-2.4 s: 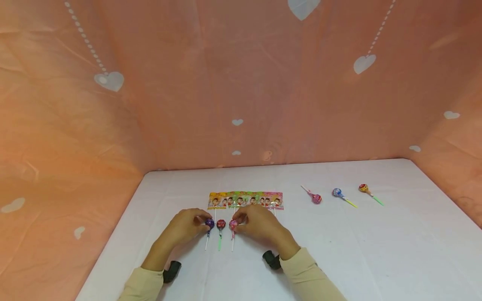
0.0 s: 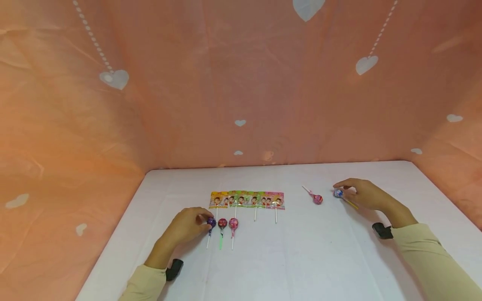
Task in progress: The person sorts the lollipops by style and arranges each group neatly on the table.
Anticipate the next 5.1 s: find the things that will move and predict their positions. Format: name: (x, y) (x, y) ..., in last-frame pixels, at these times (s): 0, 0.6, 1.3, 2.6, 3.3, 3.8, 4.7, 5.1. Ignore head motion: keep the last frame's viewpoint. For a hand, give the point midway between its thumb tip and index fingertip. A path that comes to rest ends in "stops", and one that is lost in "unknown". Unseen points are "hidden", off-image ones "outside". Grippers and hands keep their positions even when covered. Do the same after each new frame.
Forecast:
blue round lollipop with yellow stick: (339, 194) (338, 194) (339, 193) (339, 189) (334, 189) (331, 190) (317, 194) (309, 195)
right hand: (336, 192) (334, 195) (335, 193) (335, 189) (330, 189) (328, 189) (313, 194) (306, 195)

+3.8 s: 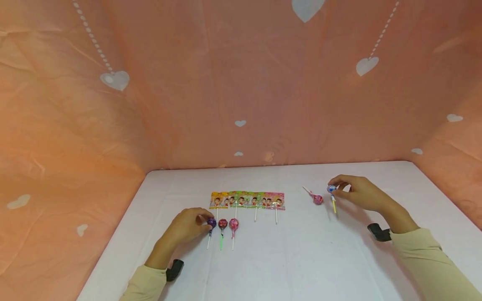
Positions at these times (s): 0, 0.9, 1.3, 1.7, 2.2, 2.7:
blue round lollipop with yellow stick: (331, 191) (317, 195) (309, 195) (302, 198) (294, 201) (283, 204)
right hand: (328, 190) (314, 194) (306, 196) (300, 197) (291, 202) (281, 204)

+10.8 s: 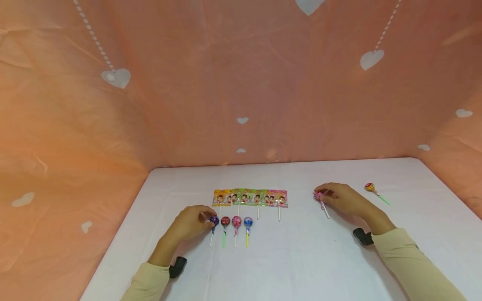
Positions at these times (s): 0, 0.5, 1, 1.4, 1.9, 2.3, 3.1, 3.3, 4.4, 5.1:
pink round lollipop: (319, 197) (331, 191) (327, 195) (326, 195) (314, 200) (311, 200) (296, 204) (294, 204) (283, 208) (278, 209)
right hand: (315, 196) (325, 190) (322, 192) (321, 192) (309, 197) (306, 198) (292, 203) (291, 202) (279, 207) (274, 208)

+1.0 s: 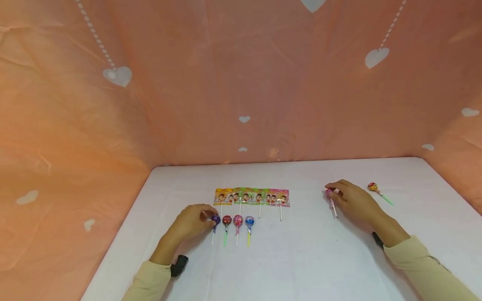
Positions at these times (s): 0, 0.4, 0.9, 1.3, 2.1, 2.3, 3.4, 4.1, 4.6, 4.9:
pink round lollipop: (329, 194) (328, 195) (316, 200) (313, 200) (298, 204) (296, 204) (285, 207) (280, 208) (272, 210) (269, 213)
right hand: (324, 191) (323, 192) (311, 197) (308, 198) (294, 202) (293, 202) (280, 206) (275, 208) (268, 210) (265, 212)

